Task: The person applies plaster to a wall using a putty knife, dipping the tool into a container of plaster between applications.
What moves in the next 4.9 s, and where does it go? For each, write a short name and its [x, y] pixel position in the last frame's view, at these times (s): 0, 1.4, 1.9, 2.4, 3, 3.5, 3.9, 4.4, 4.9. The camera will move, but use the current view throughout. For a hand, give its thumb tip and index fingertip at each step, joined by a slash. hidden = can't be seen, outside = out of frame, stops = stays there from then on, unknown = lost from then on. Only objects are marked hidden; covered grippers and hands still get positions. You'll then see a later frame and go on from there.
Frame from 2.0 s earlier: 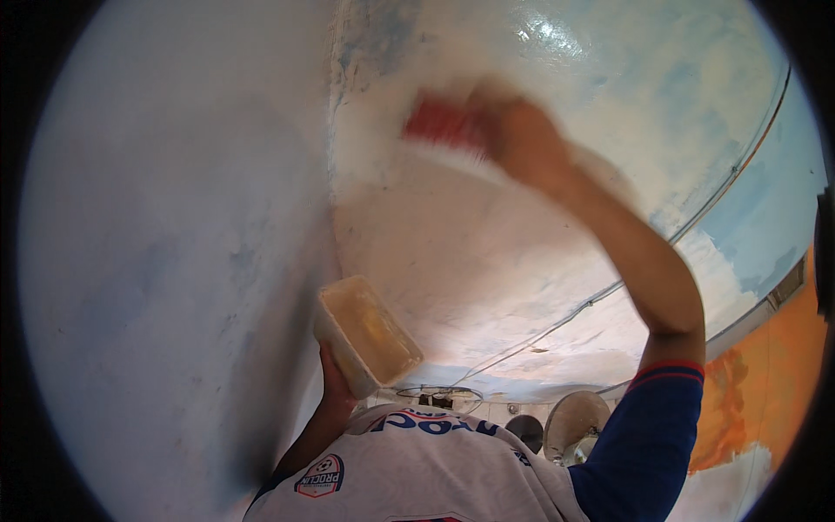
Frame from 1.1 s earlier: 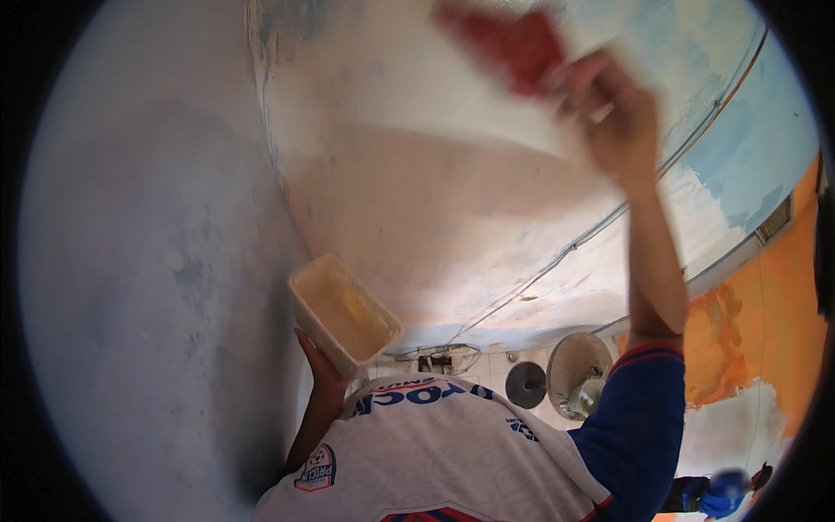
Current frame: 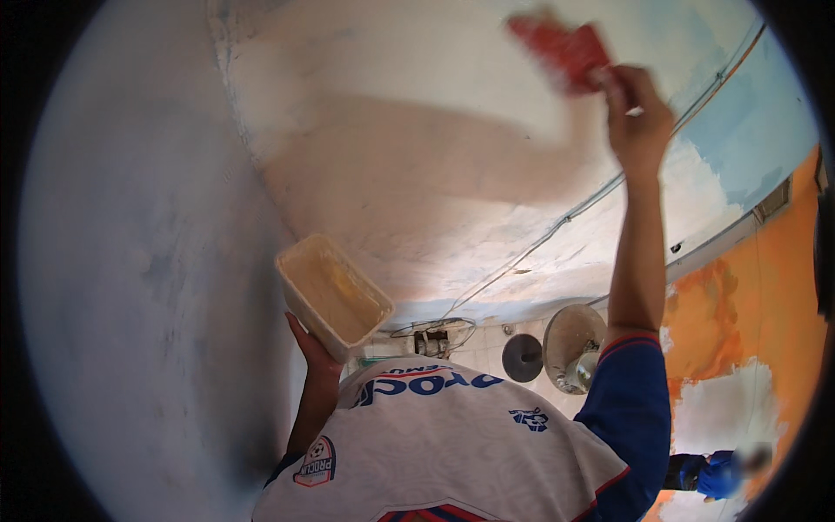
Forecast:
red plastic putty knife: [565, 52] [572, 153] [655, 129] [643, 126] [672, 136] [506, 239] [497, 251] [474, 274] [429, 313]
rectangular plastic plaster tub: [333, 295] [355, 290] [364, 286] [363, 289] [360, 284] [370, 270] [374, 281] [368, 287] [343, 278]
left hand: [286, 315]/[316, 291] [323, 312]/[348, 285] [335, 301]/[359, 280] [335, 301]/[362, 283] [325, 291]/[352, 272] [325, 274]/[360, 255] [323, 275]/[360, 255] [310, 288]/[343, 264] [299, 300]/[340, 269]
right hand: [599, 84]/[602, 76] [590, 175]/[597, 169] [656, 165]/[663, 161] [651, 155]/[656, 153] [670, 173]/[675, 171] [530, 259]/[534, 250] [510, 269]/[516, 261] [493, 297]/[504, 270] [473, 301]/[464, 293]

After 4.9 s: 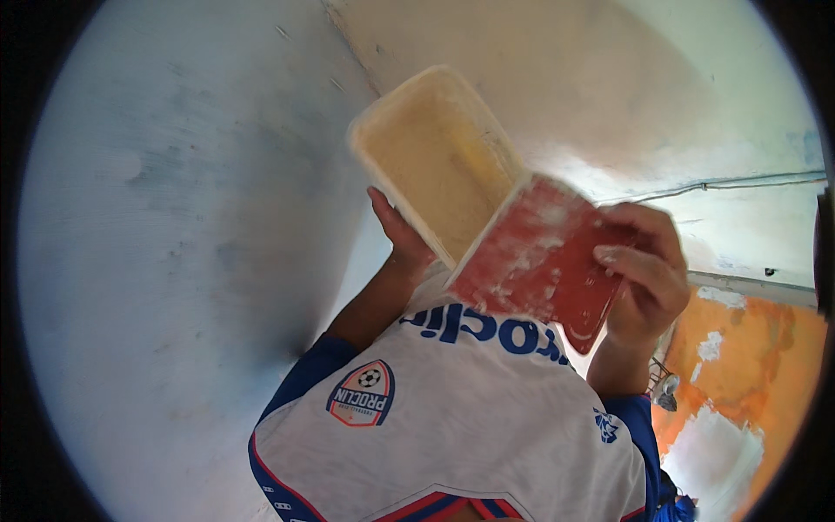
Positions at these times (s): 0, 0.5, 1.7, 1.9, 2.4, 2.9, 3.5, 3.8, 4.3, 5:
red plastic putty knife: [545, 258] [486, 222] [473, 226] [472, 229] [469, 230] [458, 182] [465, 206] [463, 207] [460, 224] [479, 194]
rectangular plastic plaster tub: [437, 167] [460, 206] [453, 213] [451, 211] [457, 212] [440, 192] [456, 206] [454, 210] [453, 209] [458, 201]
left hand: [379, 185]/[435, 155] [406, 179]/[476, 165] [419, 193]/[468, 176] [421, 193]/[468, 176] [433, 196]/[475, 178] [430, 190]/[456, 171] [400, 197]/[455, 180] [393, 196]/[454, 180] [421, 200]/[455, 189] [375, 194]/[426, 162]
right hand: [605, 262]/[599, 249] [506, 262]/[493, 234] [493, 241]/[471, 206] [490, 243]/[468, 209] [494, 246]/[473, 213] [487, 211]/[473, 178] [486, 228]/[468, 195] [480, 229]/[463, 198] [485, 235]/[466, 210] [508, 219]/[493, 185]

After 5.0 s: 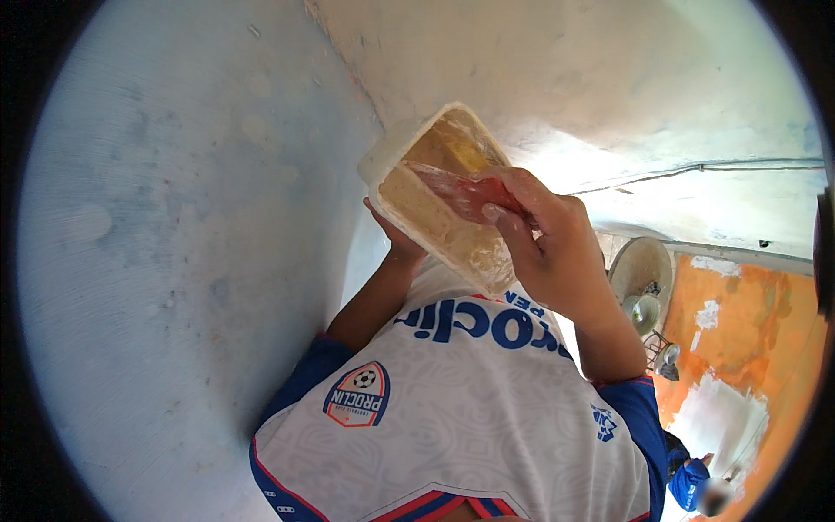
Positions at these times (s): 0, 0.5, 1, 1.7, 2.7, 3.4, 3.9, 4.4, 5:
red plastic putty knife: [470, 193] [506, 191] [602, 163] hidden hidden hidden hidden hidden hidden
rectangular plastic plaster tub: [446, 193] [456, 181] [473, 182] [463, 170] [457, 182] [462, 184] [456, 174] hidden hidden
left hand: [359, 193]/[410, 155] [371, 180]/[420, 150] [395, 172]/[444, 151] [406, 167]/[455, 153] [405, 177]/[444, 164] [405, 187]/[443, 171] [404, 180]/[443, 159] unknown
right hand: [502, 218]/[484, 183] [543, 200]/[536, 168] [638, 178]/[626, 136] unknown

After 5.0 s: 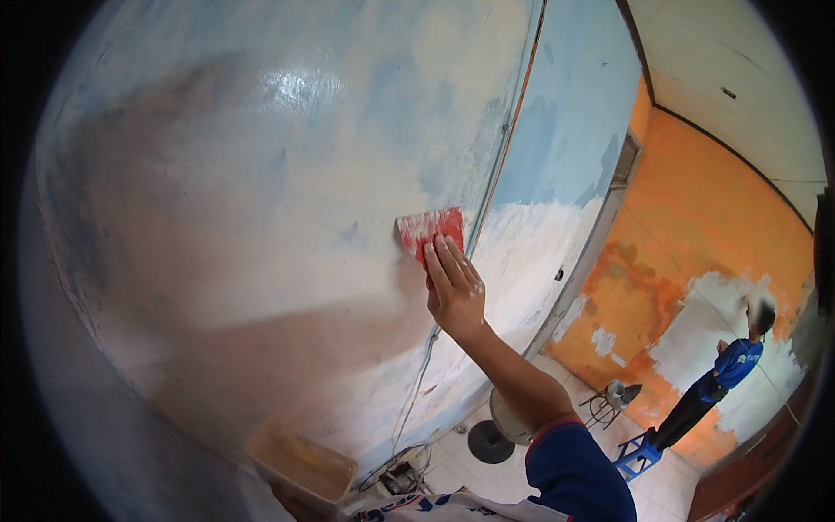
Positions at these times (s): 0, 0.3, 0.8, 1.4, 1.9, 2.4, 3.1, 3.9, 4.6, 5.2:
red plastic putty knife: [431, 232] [523, 34] [455, 240] [434, 230] [471, 84] [403, 301] [368, 421] [367, 434] [340, 478] [339, 474]
rectangular plastic plaster tub: hidden hidden hidden hidden [286, 469] [338, 460] [347, 471] [343, 471] [334, 481] [338, 473]
right hand: [438, 260]/[433, 233] [527, 73]/[521, 55] [471, 259]/[470, 238] [446, 252]/[437, 227] [478, 122]/[473, 95] [426, 299]/[418, 288] [374, 415]/[371, 411] [371, 427]/[369, 420] [352, 484]/[354, 480] [350, 474]/[347, 470]

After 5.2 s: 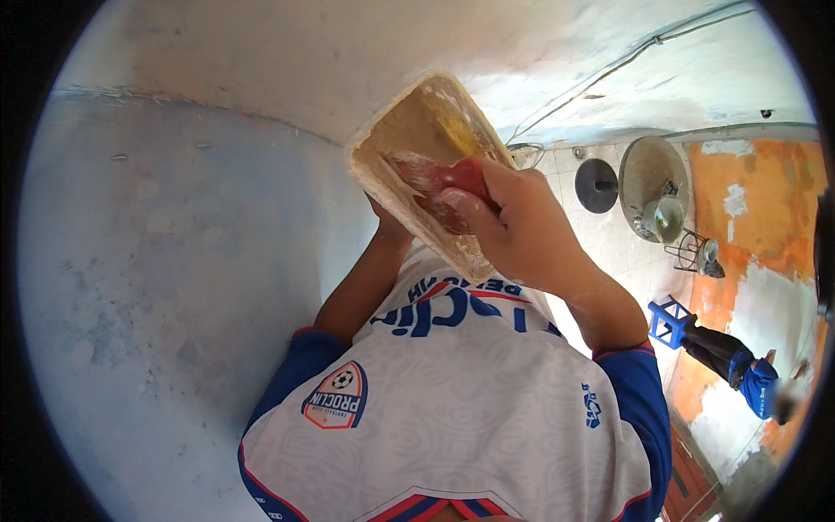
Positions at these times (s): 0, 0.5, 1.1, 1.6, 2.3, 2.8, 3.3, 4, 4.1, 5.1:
red plastic putty knife: [437, 187] [516, 124] [523, 123] hidden hidden hidden hidden hidden hidden hidden
rectangular plastic plaster tub: [437, 167] [446, 159] [450, 142] [451, 140] [450, 140] [454, 147] [449, 143] [436, 154] [438, 152] [418, 139]
left hand: [370, 159]/[415, 130] [364, 152]/[410, 120] [376, 138]/[427, 120] [374, 136]/[425, 112] [380, 142]/[424, 122] [384, 148]/[431, 128] [379, 146]/[426, 125] [378, 157]/[424, 132] [373, 160]/[419, 132] [362, 151]/[407, 121]
right hand: [456, 193]/[453, 182] [545, 138]/[533, 128] [560, 102]/[543, 97] unknown

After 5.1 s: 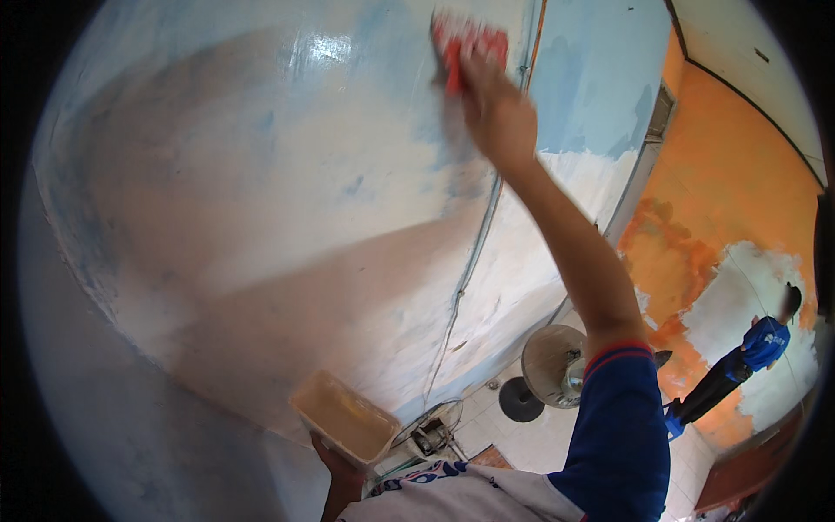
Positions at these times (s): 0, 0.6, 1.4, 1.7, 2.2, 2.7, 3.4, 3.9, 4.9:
red plastic putty knife: [467, 47] [497, 27] [470, 189] [509, 97] [527, 149] [473, 198] [477, 182] [441, 244] [487, 69]
rectangular plastic plaster tub: [344, 418] [324, 413] [339, 415] [340, 421] [337, 427] [333, 432] [336, 432] [338, 428] [324, 429]
left hand: [312, 429]/[335, 408] [296, 425]/[315, 399] [311, 426]/[327, 403] [316, 429]/[331, 409] [315, 437]/[330, 415] [310, 448]/[332, 422] [312, 452]/[335, 425] [314, 446]/[338, 423] [298, 444]/[322, 424]
right hand: [474, 92]/[465, 55] [503, 59]/[499, 25] [479, 223]/[474, 195] [510, 135]/[521, 98] [536, 175]/[540, 143] [498, 230]/[488, 200] [502, 211]/[494, 180] [464, 268]/[450, 244] [508, 120]/[506, 78]

